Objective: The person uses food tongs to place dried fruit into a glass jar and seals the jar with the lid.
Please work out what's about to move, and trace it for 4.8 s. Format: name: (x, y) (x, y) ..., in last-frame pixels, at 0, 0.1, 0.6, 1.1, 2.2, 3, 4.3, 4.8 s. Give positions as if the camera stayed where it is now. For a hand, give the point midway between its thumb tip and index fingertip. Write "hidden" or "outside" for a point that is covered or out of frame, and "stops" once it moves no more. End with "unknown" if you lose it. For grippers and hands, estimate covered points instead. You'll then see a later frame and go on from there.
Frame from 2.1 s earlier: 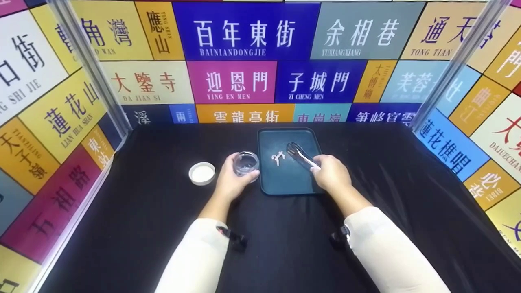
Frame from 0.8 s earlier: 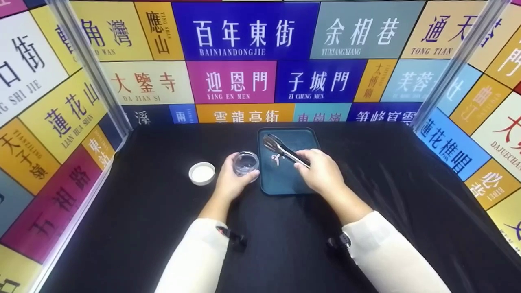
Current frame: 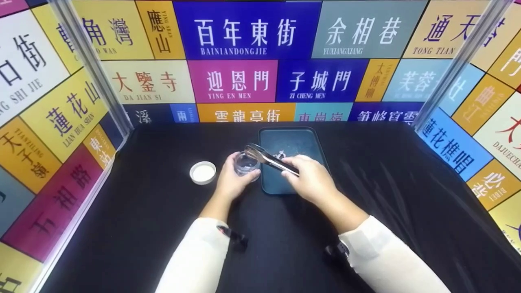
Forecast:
metal food tongs with black tips: (272, 160) (271, 159) (271, 159) (285, 153) (303, 158) (307, 157) (295, 153) (287, 155)
pale dried fruit strip: hidden hidden hidden hidden hidden (286, 149) (269, 143) (260, 143)
right hand: (287, 163) (286, 163) (286, 162) (300, 156) (318, 160) (322, 159) (309, 156) (302, 158)

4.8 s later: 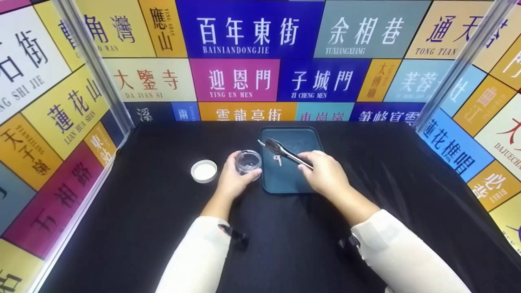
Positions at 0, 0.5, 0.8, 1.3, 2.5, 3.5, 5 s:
metal food tongs with black tips: (288, 154) (282, 156) (276, 158) (275, 161) (292, 153) (296, 159) (283, 161)
pale dried fruit strip: (261, 142) (253, 146) (246, 148) (244, 151) hidden hidden hidden
pale dried fruit strip: (279, 161) (279, 161) (279, 161) (279, 161) (279, 161) (279, 161) (266, 163)
right hand: (303, 158) (297, 161) (292, 163) (290, 165) (306, 157) (310, 163) (298, 165)

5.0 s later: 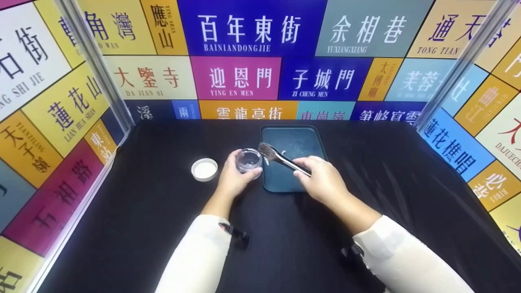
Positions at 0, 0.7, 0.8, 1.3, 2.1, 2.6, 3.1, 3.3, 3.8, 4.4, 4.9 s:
metal food tongs with black tips: (284, 160) (276, 157) (276, 157) (273, 153) (289, 148) (296, 155) (298, 155) (299, 155) (298, 152) (292, 150) (289, 152)
right hand: (299, 164) (291, 162) (291, 162) (287, 158) (303, 151) (310, 158) (313, 158) (313, 158) (312, 155) (305, 153) (303, 157)

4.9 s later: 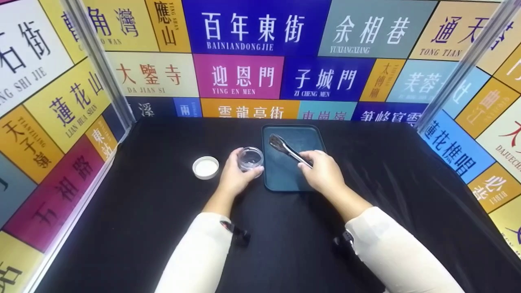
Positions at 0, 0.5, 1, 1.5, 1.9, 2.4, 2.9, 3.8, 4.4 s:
metal food tongs with black tips: (291, 151) (285, 154) (279, 157) (276, 157) (275, 156) (297, 142) (321, 135) (356, 140) (360, 144)
right hand: (305, 156) (300, 158) (293, 162) (289, 161) (290, 159) (309, 147) (333, 139) (364, 145) (366, 149)

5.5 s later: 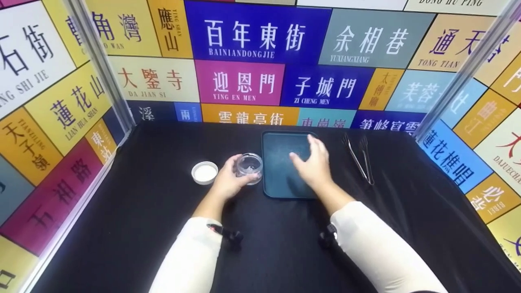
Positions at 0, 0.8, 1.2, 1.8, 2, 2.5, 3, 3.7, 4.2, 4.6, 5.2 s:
white round jar lid: (205, 173) (205, 173) (205, 173) (205, 173) (205, 173) (205, 173) (206, 171) (203, 161) (209, 157) (214, 157) (221, 148)
left hand: (254, 162) (248, 162) (246, 161) (232, 151) (223, 148) (208, 152) (214, 161) (210, 154) (215, 149) (218, 151) (227, 142)
right hand: (306, 140) (261, 157) (256, 160) stops

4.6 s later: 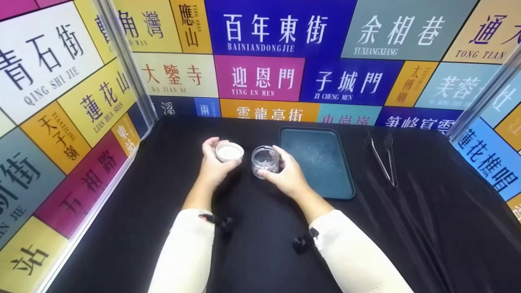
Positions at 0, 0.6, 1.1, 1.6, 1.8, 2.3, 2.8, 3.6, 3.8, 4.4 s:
white round jar lid: (230, 152) (237, 144) (247, 144) (254, 148) (256, 149) (258, 152) stops
left hand: (235, 146) (243, 138) (253, 139) (260, 143) (262, 144) (264, 146) (265, 148) (267, 145) (267, 148) (265, 143)

